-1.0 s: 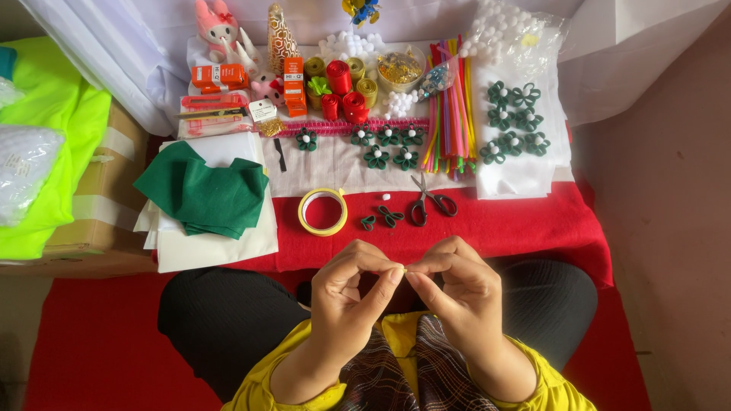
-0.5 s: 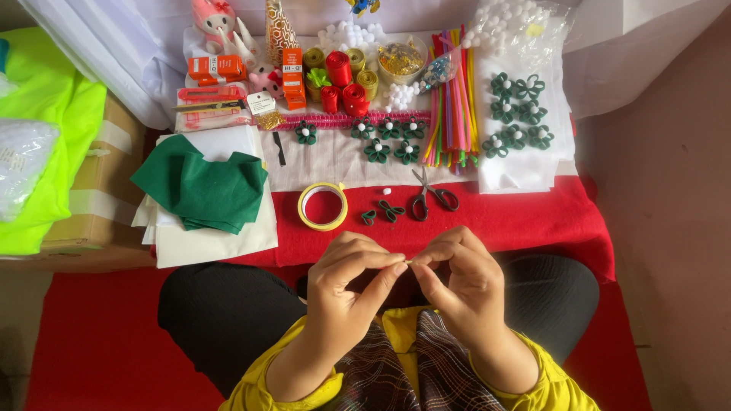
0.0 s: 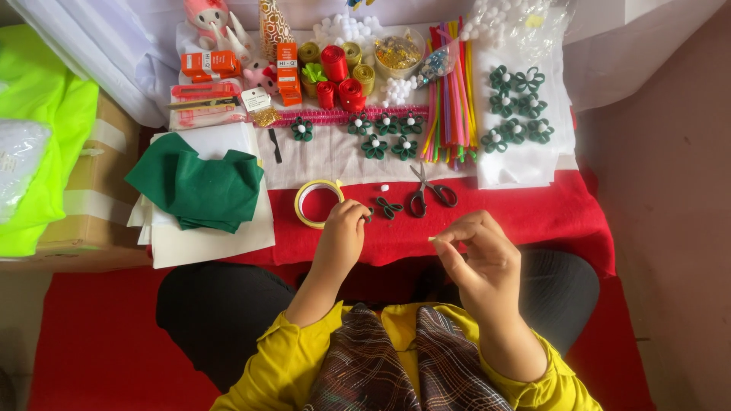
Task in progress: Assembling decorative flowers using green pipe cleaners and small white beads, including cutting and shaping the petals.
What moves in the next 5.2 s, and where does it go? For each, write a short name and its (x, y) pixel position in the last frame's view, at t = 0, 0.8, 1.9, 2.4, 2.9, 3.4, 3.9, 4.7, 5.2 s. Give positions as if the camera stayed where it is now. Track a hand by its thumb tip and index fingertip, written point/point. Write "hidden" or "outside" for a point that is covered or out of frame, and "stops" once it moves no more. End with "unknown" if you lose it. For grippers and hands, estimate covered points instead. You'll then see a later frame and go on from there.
small green looped petal piece: (369, 215) (370, 215) (365, 243) (384, 274) (394, 282) (408, 283) (419, 289) (404, 308) hidden
tiny piece of yellow tape: (432, 239) (432, 240) (413, 258) (411, 270) (411, 274) (410, 273) (413, 273) (408, 270) (409, 268)
left hand: (360, 220)/(369, 215) (360, 217)/(366, 219) (381, 250)/(376, 226) (397, 268)/(400, 253) (401, 280)/(402, 261) (401, 280)/(403, 265) (400, 278)/(404, 265) (397, 279)/(403, 263) (402, 282)/(404, 262)
right hand: (433, 241)/(437, 242) (432, 243)/(435, 244) (421, 263)/(420, 263) (418, 278)/(421, 273) (418, 282)/(420, 273) (418, 281)/(421, 274) (420, 281)/(423, 275) (417, 279)/(420, 270) (418, 274)/(422, 266)

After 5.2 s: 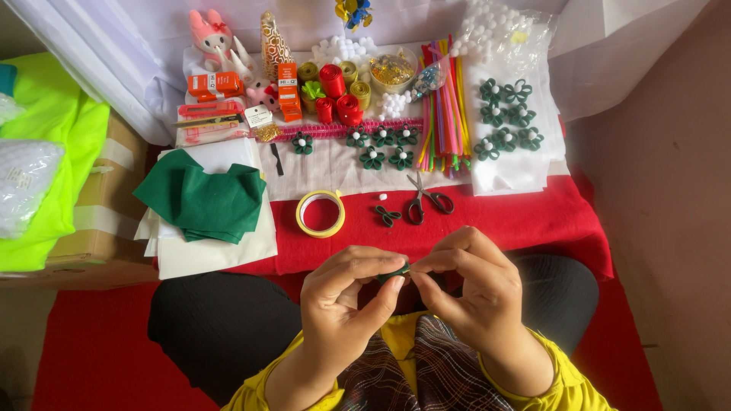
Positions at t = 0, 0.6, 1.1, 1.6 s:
left hand: (400, 285)/(400, 265) (389, 279)/(388, 263) (387, 279)/(385, 265) (384, 284)/(386, 271)
right hand: (416, 277)/(419, 269) (405, 279)/(406, 269) (400, 283)/(402, 267) (404, 279)/(402, 274)

